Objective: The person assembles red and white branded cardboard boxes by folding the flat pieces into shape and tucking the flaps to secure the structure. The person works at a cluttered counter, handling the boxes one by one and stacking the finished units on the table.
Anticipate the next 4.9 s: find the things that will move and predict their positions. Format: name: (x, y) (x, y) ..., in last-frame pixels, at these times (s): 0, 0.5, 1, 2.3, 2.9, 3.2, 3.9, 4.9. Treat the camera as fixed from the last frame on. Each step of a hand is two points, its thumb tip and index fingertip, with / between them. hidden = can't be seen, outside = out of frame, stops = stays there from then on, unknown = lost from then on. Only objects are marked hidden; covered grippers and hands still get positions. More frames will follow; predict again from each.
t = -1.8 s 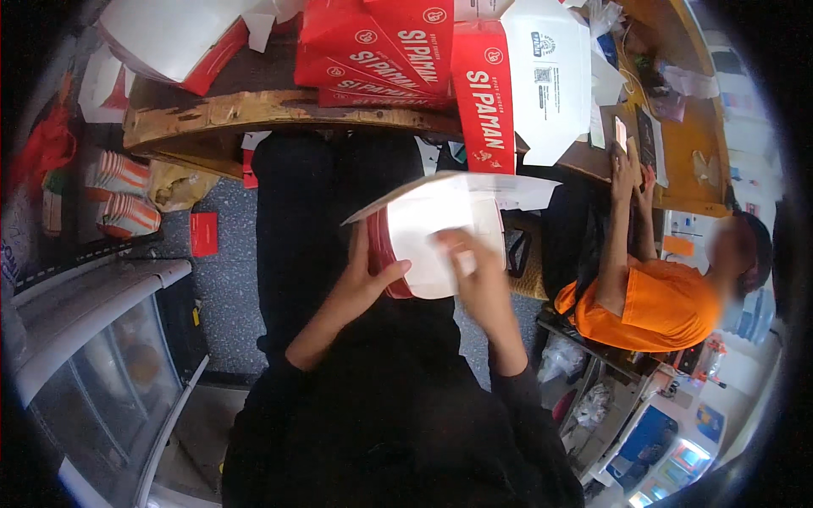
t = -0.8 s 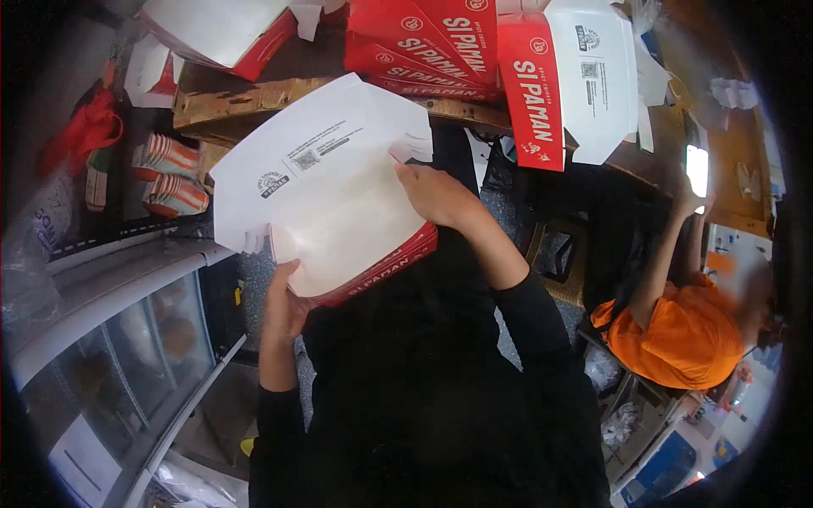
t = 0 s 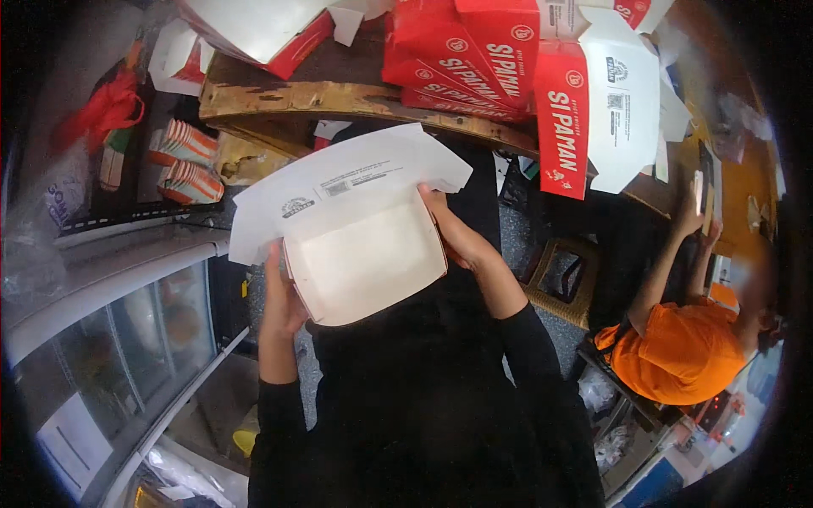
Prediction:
stack of red and white cardboard boxes: (356, 232) (343, 229) (329, 209) (306, 213) (353, 210) (363, 220) (375, 206) (384, 231)
red and white cardboard box: (597, 108) (597, 108) (597, 108) (597, 108) (597, 108) (593, 119) (688, 299) (378, 207)
left hand: (274, 243)/(315, 236) (275, 244)/(301, 238) (283, 245)/(296, 238) (294, 278)/(297, 260) (322, 274)/(304, 244) (337, 280)/(310, 254) (348, 274)/(341, 256) (355, 299)/(358, 286)
right hand: (425, 183)/(422, 181) (400, 178)/(400, 180) (386, 174)/(385, 184) (440, 196)/(438, 189) (615, 65)/(590, 67) (579, 49)/(565, 51) (685, 403)/(729, 291) (341, 279)/(333, 247)

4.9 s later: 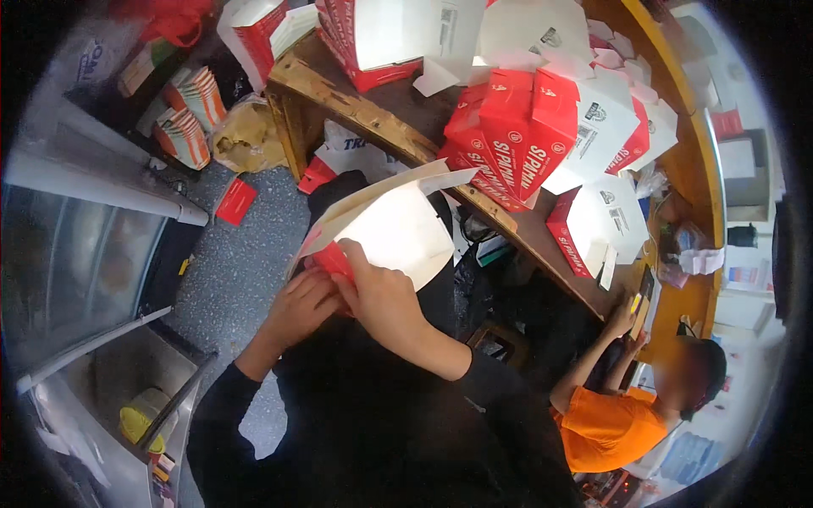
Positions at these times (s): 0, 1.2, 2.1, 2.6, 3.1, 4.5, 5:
stack of red and white cardboard boxes: (381, 254) (357, 262) (368, 246) (384, 234) (378, 245) (379, 238) (374, 239)
red and white cardboard box: (387, 231) (363, 227) (367, 222) (378, 215) (376, 231) hidden hidden
red and white cardboard box: (597, 229) (597, 229) (597, 229) (607, 226) (647, 282) (382, 211) (373, 210)
left hand: (332, 306)/(339, 295) (328, 298)/(333, 293) (318, 282)/(325, 277) (312, 273)/(338, 267) (313, 280)/(328, 275) (332, 303)/(334, 300) (326, 290)/(332, 287)
right hand: (341, 277)/(348, 246) (404, 237)/(405, 223) (429, 208)/(413, 216) (583, 207)/(587, 217) (662, 307)/(664, 280) (340, 276)/(343, 267) (441, 191)/(434, 208)

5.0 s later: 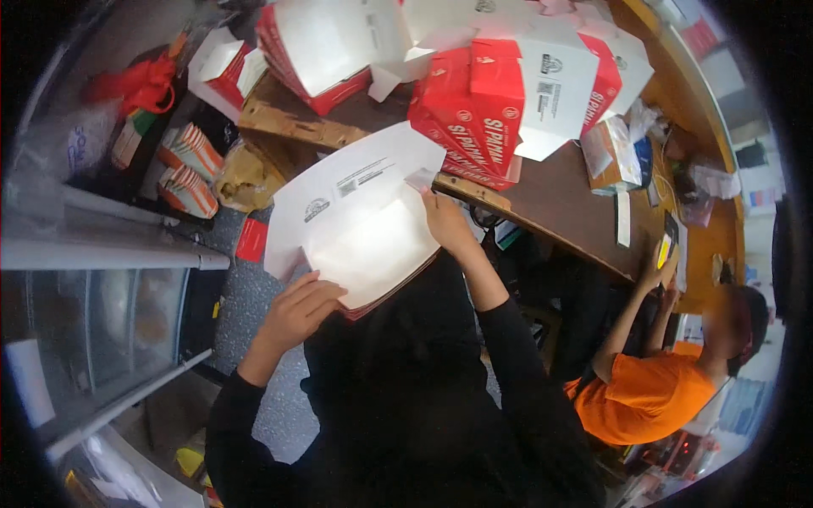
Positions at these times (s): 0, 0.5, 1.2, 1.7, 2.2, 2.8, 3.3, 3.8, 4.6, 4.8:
stack of red and white cardboard boxes: (366, 249) (363, 244) (361, 243) (363, 232) (373, 230) (365, 232) (368, 243) (361, 242) (336, 262) (342, 262)
red and white cardboard box: (523, 99) (527, 88) (367, 197) (355, 204) (364, 205) (354, 197) (358, 206) (353, 206) (325, 234) (333, 233)
left hand: (330, 306)/(334, 302) (326, 315)/(340, 304) (326, 313)/(332, 300) (343, 312)/(345, 301) (343, 298)/(339, 285) (338, 295)/(341, 294) (337, 296)/(338, 289) (309, 295)/(317, 284) (271, 284)/(287, 287) (281, 283)/(293, 290)
right hand: (422, 187)/(424, 205) (506, 87)/(518, 98) (327, 291)/(327, 257) (352, 284)/(347, 274) (358, 276)/(357, 272) (342, 274)/(340, 261) (424, 175)/(425, 186) (412, 180)/(399, 193) (401, 196)/(399, 207) (404, 197)/(400, 209)

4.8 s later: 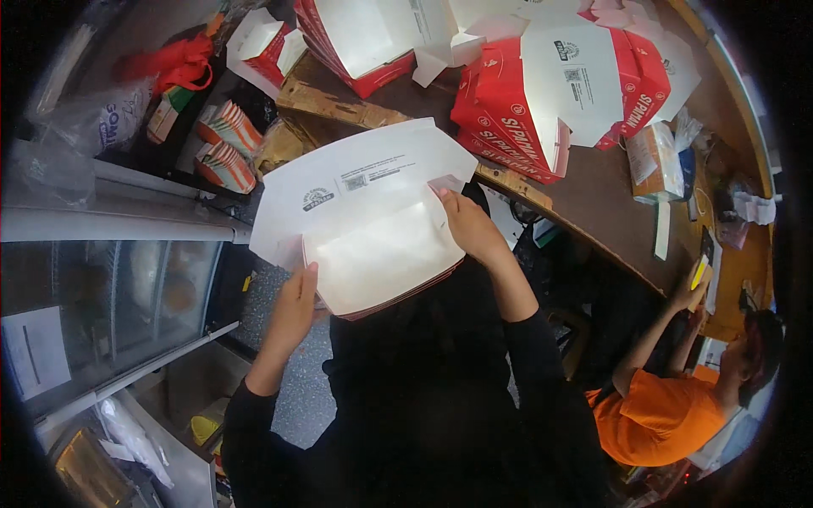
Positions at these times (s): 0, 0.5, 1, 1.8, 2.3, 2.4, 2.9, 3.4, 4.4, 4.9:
stack of red and white cardboard boxes: (376, 248) (366, 219) (374, 208) (371, 220) (388, 218) (386, 214) (373, 211) (382, 207) (317, 172) (389, 211)
red and white cardboard box: (368, 218) (358, 187) (366, 181) hidden hidden hidden hidden hidden hidden hidden
red and white cardboard box: (540, 89) (540, 89) (539, 86) (372, 162) (383, 181) (381, 175) (368, 178) (374, 177) hidden hidden
red and white cardboard box: (503, 137) (503, 137) (503, 137) (503, 137) (503, 137) (503, 137) (503, 137) (533, 92) (454, 197) (391, 154)
left hand: (311, 264)/(323, 272) (318, 236)/(313, 226) (330, 264)/(333, 246) (333, 271)/(329, 255) (346, 275)/(345, 260) (350, 278)/(352, 273) (342, 277)/(346, 275) (338, 275)/(343, 267) (322, 264)/(336, 251) (328, 252)/(335, 238)
right hand: (444, 187)/(439, 199) (427, 170)/(429, 170) (504, 73)/(520, 68) (328, 247)/(344, 237) (356, 266)/(362, 247) (352, 260)/(359, 241) (442, 148)/(449, 153) (475, 78)/(503, 86) (438, 322)/(444, 276) (347, 240)/(355, 231)

